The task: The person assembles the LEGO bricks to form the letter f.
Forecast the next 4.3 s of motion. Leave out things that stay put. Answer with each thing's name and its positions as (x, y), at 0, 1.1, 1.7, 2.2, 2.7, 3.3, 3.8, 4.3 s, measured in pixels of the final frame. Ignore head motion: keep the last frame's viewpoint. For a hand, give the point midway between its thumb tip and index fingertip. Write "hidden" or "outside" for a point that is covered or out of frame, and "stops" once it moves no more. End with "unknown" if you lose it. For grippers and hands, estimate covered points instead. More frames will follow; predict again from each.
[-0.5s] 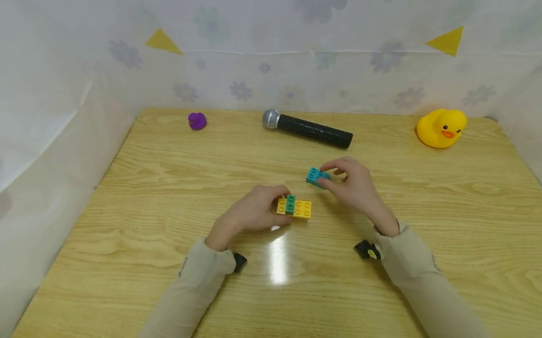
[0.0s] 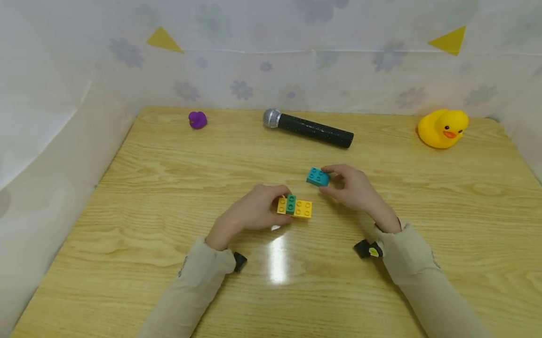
turquoise LEGO brick: (318, 177) (317, 187) (312, 179) (307, 180) (300, 193) (298, 197) stops
right hand: (324, 180) (319, 188) (316, 180) (312, 182) (303, 194) (298, 198) stops

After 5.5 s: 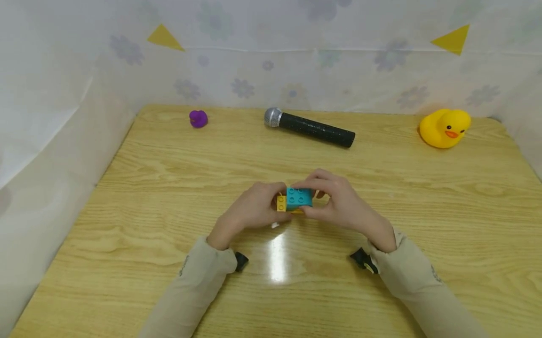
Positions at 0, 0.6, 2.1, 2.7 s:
turquoise LEGO brick: (299, 198) (297, 196) (298, 175) hidden
yellow, green and red LEGO assembly: (287, 208) (288, 207) (292, 196) hidden
left hand: (292, 209) (291, 207) (287, 191) unknown

